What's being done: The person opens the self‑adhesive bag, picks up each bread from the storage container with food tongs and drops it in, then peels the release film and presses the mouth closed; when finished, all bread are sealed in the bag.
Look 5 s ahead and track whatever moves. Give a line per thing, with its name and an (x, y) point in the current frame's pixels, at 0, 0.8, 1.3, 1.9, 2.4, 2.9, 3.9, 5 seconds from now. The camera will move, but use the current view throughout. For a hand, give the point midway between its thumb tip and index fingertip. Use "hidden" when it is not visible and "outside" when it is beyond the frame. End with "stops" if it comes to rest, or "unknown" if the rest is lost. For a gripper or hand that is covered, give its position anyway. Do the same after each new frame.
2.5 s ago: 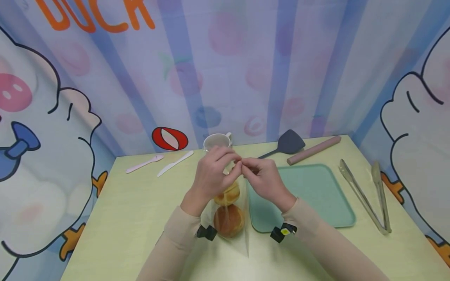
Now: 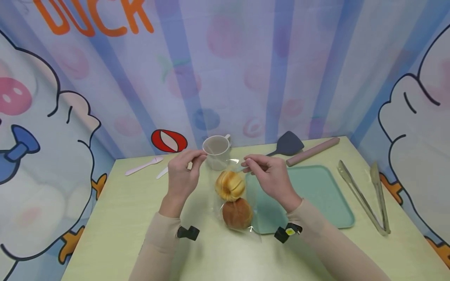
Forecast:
clear plastic bag containing two buns: (234, 199) (237, 198) (235, 199) (234, 199) (234, 200) (232, 201) (233, 201) (225, 195)
thin transparent release film strip: (217, 158) (209, 161) (197, 161) (186, 162) (175, 164) (159, 175) hidden (153, 198)
left hand: (208, 155) (196, 161) (179, 159) (161, 158) (144, 158) (134, 166) (164, 173) (190, 167)

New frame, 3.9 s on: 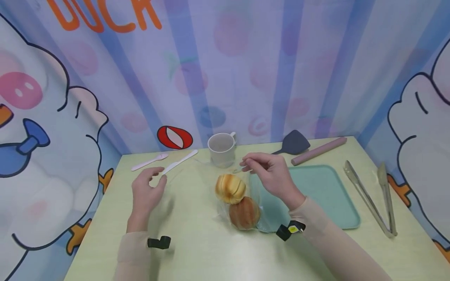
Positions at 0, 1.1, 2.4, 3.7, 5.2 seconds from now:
clear plastic bag containing two buns: (238, 199) (230, 193) (227, 189) (226, 192) (230, 200)
left hand: (169, 170) (195, 164) (198, 162) (202, 166) (210, 168)
right hand: (242, 159) (253, 150) (251, 155) (252, 161) (235, 173)

